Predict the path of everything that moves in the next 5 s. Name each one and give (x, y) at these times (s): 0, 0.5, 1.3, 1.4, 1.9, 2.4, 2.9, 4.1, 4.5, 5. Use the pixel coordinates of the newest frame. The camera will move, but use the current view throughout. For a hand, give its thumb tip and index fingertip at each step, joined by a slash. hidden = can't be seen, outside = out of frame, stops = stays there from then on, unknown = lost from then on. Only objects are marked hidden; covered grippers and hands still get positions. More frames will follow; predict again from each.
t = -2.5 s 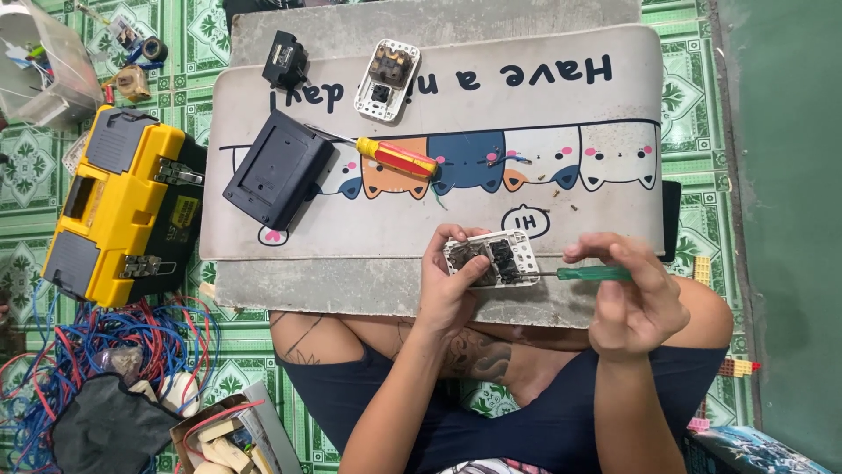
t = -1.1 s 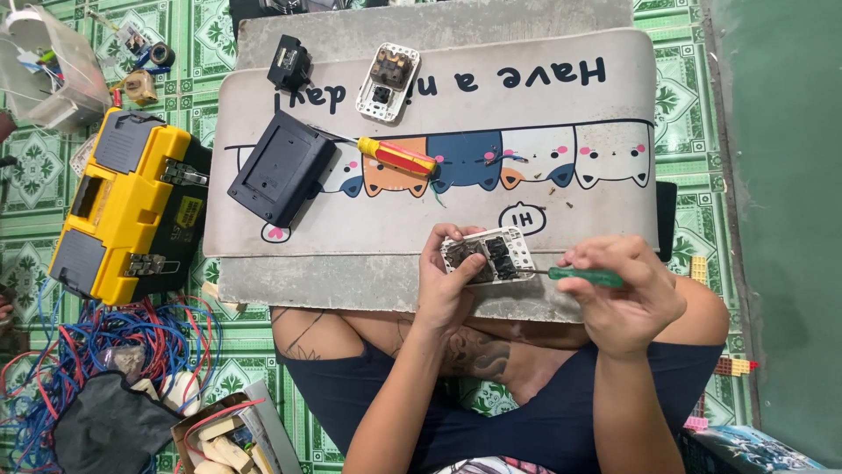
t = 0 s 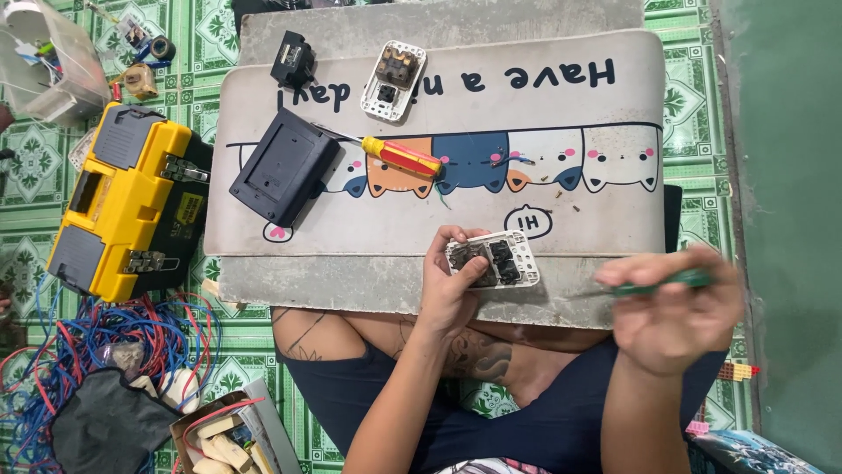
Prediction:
white switch and socket plate: (493, 261) (479, 270) (465, 269) (464, 271) (465, 275) (470, 275) (489, 265) stops
green-handled screwdriver: (638, 287) (619, 238) (598, 227) (597, 228) (598, 237) (608, 262) (552, 306) (542, 293) stops
small screw: (576, 208) (576, 208) (573, 220) (571, 221) (569, 222) (571, 247) hidden hidden hidden hidden
left hand: (482, 258)/(461, 246) (471, 259)/(453, 256) (447, 251)/(457, 242) (447, 252)/(456, 244) (447, 256)/(453, 250) (452, 258)/(455, 251) (486, 257)/(469, 255) stops
right hand: (671, 289)/(688, 248) (596, 217)/(597, 204) (576, 224)/(581, 224) (575, 228)/(580, 226) (572, 228)/(573, 230) (578, 247)/(574, 251) (524, 281)/(514, 286) stops

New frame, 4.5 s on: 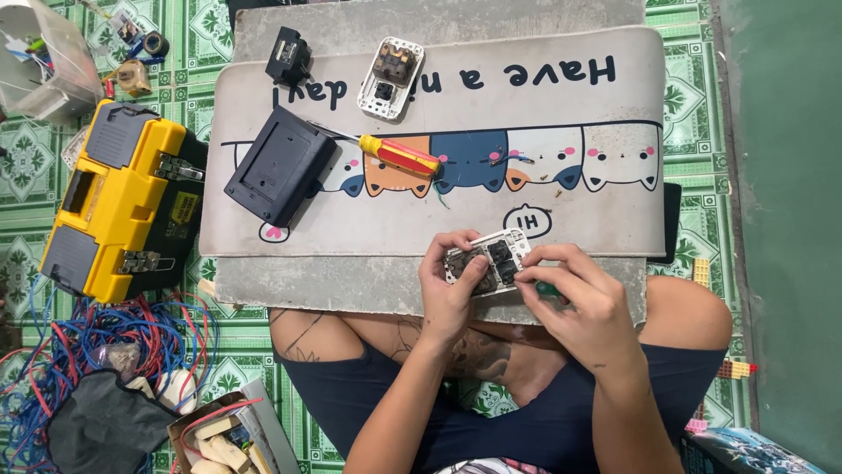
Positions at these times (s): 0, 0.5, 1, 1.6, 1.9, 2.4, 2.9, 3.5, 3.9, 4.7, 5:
white switch and socket plate: (488, 263) (488, 261) (488, 264) (501, 279) (505, 284) (505, 285) (507, 284) (514, 284) (509, 279) stops
green-handled screwdriver: (547, 290) (546, 290) (535, 302) (609, 313) (641, 310) (599, 305) (592, 306) (593, 299) stops
left hand: (489, 256)/(470, 255) (488, 253)/(469, 252) (476, 265)/(480, 232) (483, 280)/(488, 255) (488, 286)/(493, 258) (493, 286)/(496, 259) (495, 287)/(497, 257) (505, 287)/(508, 260) (500, 280)/(503, 253) stops
right hand: (522, 279)/(518, 280) (525, 280)/(516, 281) (515, 277)/(509, 283) (600, 310)/(596, 292) (640, 318)/(694, 298) (590, 310)/(642, 292) (574, 315)/(649, 292) (604, 305)/(623, 277) (617, 307)/(638, 267) (622, 301)/(638, 273) (598, 304)/(636, 280)

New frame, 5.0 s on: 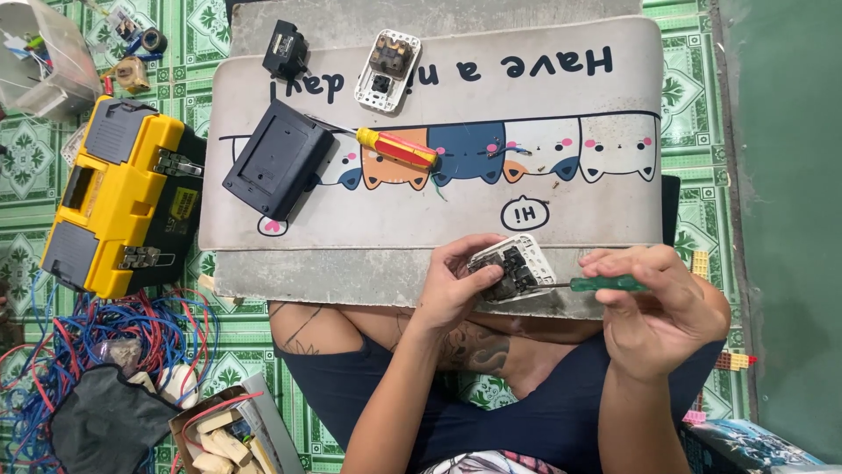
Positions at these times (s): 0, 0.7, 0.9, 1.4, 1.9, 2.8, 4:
green-handled screwdriver: (591, 283) (596, 275) (596, 279) (598, 274) (602, 272) (594, 268) (614, 267)
left hand: (501, 269)/(504, 243) (500, 267)/(505, 241) (504, 269)/(508, 244) (497, 260)/(500, 250) (492, 256)/(493, 239) (486, 250)/(486, 239) (509, 275)/(489, 245)
right hand: (598, 290)/(635, 266) (614, 281)/(635, 234) (616, 275)/(640, 245) (603, 274)/(635, 256) (608, 262)/(641, 256) (622, 271)/(635, 231) (631, 259)/(647, 233)

